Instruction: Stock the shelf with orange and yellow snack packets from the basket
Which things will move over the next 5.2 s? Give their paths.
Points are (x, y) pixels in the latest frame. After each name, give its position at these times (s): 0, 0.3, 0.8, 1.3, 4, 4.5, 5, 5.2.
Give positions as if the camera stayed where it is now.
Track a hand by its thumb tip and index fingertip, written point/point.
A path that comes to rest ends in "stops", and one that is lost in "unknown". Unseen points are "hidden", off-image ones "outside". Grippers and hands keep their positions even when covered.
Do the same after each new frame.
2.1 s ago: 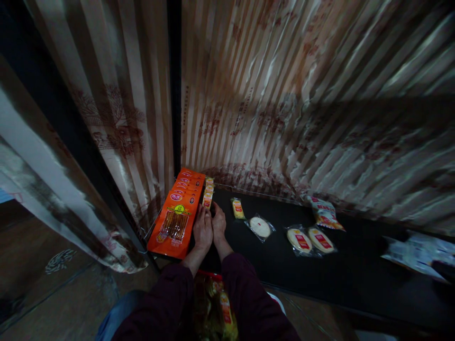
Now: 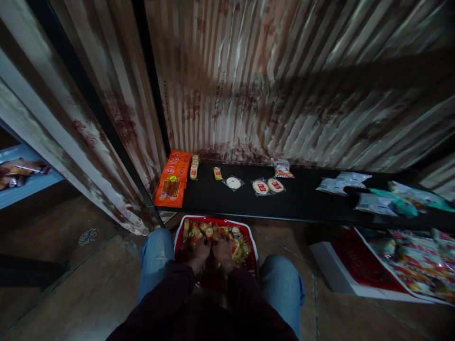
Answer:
small yellow snack packet with red label: hidden (211, 234) (214, 227) (214, 225) (211, 233) stops
left hand: (209, 242)/(210, 238) (208, 245)/(210, 237) (210, 236)/(212, 229) (211, 232)/(211, 226) (209, 233)/(209, 235) unknown

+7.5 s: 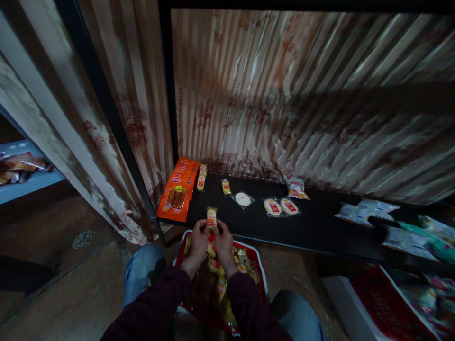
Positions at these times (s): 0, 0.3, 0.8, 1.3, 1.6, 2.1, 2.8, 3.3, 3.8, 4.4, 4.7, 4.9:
small yellow snack packet with red label: (211, 218) (208, 210) (205, 200) (203, 194) (201, 190) (200, 187) (200, 186) (200, 186) hidden hidden hidden hidden
left hand: (209, 227)/(208, 223) (206, 219)/(205, 215) (201, 209)/(203, 204) (201, 204)/(203, 196) (201, 198)/(202, 193) (201, 196)/(201, 192) (202, 195)/(202, 192) (203, 195)/(201, 191) (208, 193)/(206, 184) (206, 189)/(206, 182) stops
right hand: (216, 226)/(215, 221) (213, 217)/(211, 214) (209, 207)/(207, 204) (206, 200)/(205, 197) (204, 196)/(203, 193) (202, 194)/(202, 191) (204, 194)/(204, 191) (207, 189)/(207, 188) (209, 185)/(210, 182) (209, 174)/(207, 171) unknown

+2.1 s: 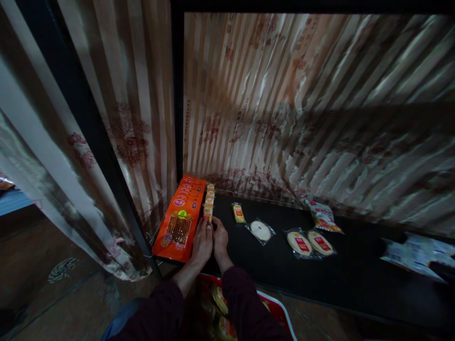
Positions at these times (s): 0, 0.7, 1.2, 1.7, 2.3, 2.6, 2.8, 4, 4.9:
left hand: (209, 227)/(208, 220) (210, 226)/(210, 220) (211, 227)/(208, 219) (219, 226)/(215, 211) (215, 218)/(214, 207) (214, 217)/(212, 205) (215, 217)/(214, 207) (216, 220)/(212, 207) (216, 253)/(219, 240)
right hand: (210, 224)/(210, 219) (212, 223)/(211, 218) (216, 218)/(215, 214) (219, 213)/(218, 207) (218, 198)/(215, 193) unknown

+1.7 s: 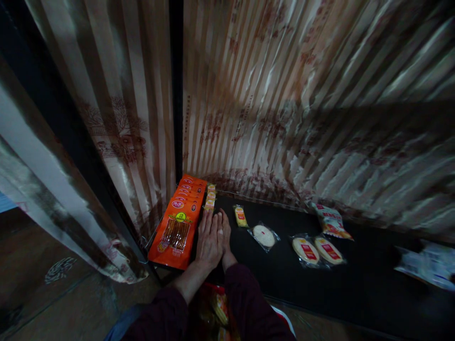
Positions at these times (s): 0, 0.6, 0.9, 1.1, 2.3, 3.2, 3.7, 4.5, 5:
left hand: (219, 231)/(216, 214) (216, 222)/(215, 210) (214, 221)/(212, 208) (215, 221)/(214, 209) (217, 224)/(213, 210) (216, 260)/(220, 245) (213, 306)/(220, 281) outside/(203, 317) (195, 335)/(199, 318)
right hand: (219, 217)/(219, 210) (219, 200)/(216, 195) unknown

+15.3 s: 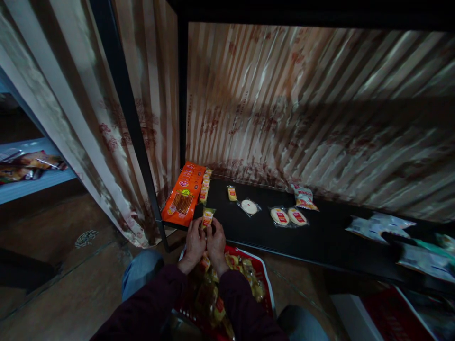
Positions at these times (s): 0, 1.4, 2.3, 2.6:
small yellow snack packet with red label: (208, 218) (205, 201) stops
left hand: (201, 230)/(204, 220) (206, 210)/(205, 204) stops
right hand: (210, 225)/(210, 219) (207, 209)/(208, 202) stops

